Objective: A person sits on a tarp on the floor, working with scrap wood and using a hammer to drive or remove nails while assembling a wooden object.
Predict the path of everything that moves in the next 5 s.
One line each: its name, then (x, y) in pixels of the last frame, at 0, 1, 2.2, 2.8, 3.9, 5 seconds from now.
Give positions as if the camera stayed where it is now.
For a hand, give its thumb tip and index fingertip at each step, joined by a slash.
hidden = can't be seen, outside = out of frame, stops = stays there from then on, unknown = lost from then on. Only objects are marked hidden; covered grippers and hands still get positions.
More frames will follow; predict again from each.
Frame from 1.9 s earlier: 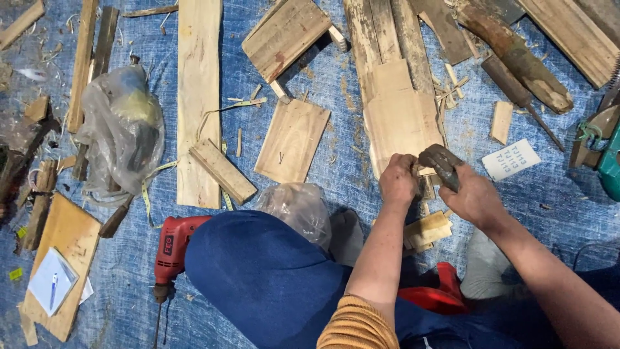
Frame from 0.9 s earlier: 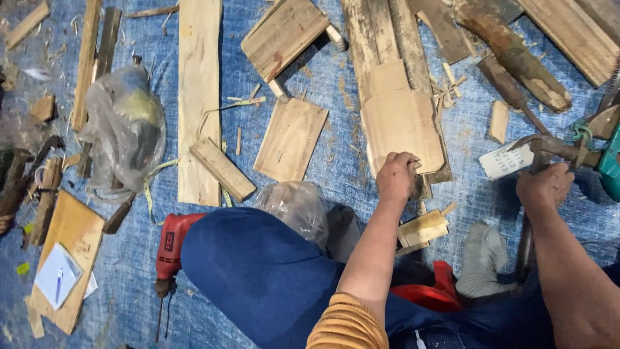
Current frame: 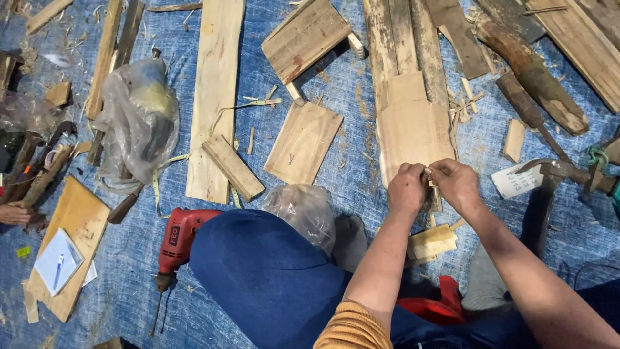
claw hammer: (549, 180) (549, 180) (549, 180) (549, 180) (549, 180) (561, 167)
left hand: (425, 177)/(424, 176) (416, 167)/(420, 162) (418, 165)/(423, 158) (418, 178)/(425, 173) (428, 176)/(431, 172) (426, 177)/(429, 172)
right hand: (434, 172)/(431, 167) (433, 170)/(431, 168) (427, 179)/(425, 174) (428, 178)/(428, 174) (431, 175)/(433, 171) (545, 179)/(561, 184)

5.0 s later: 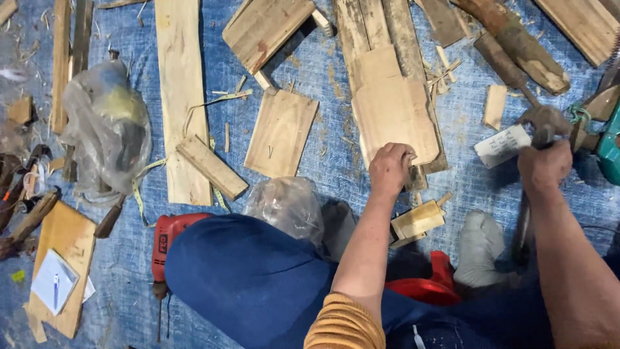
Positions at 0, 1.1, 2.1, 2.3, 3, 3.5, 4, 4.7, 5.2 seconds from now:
claw hammer: (543, 131) (441, 149) (433, 153) (436, 152) (439, 148) (435, 151) stops
right hand: (529, 144)/(545, 147) (431, 163)/(431, 144) (420, 157)/(438, 154) (422, 158)/(441, 155) (431, 161)/(437, 146) (428, 164)/(432, 145) (428, 164)/(430, 148) (431, 164)/(440, 158) (427, 165)/(440, 161)

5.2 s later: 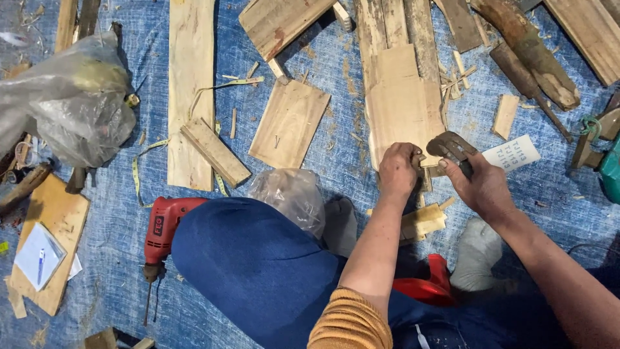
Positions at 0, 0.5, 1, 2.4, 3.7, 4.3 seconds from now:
claw hammer: (457, 155) (450, 159) (448, 159) (471, 146) (457, 157) (462, 155)
right hand: (445, 167)/(457, 165) (441, 172)/(453, 160) (440, 173)/(453, 163) (458, 157)/(472, 159) (451, 171)/(457, 154) (455, 169)/(453, 146)

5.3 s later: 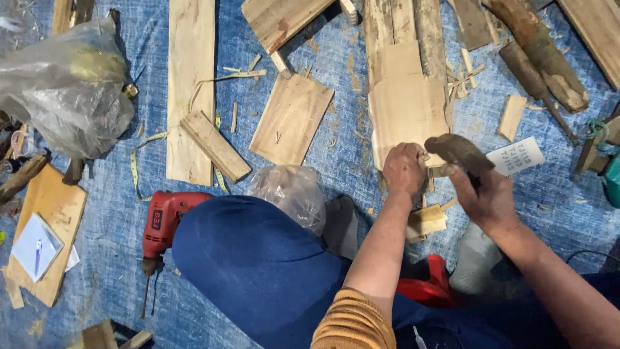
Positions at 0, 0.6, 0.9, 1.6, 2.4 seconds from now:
claw hammer: (464, 159) (458, 157) (451, 158) (462, 153) (447, 161)

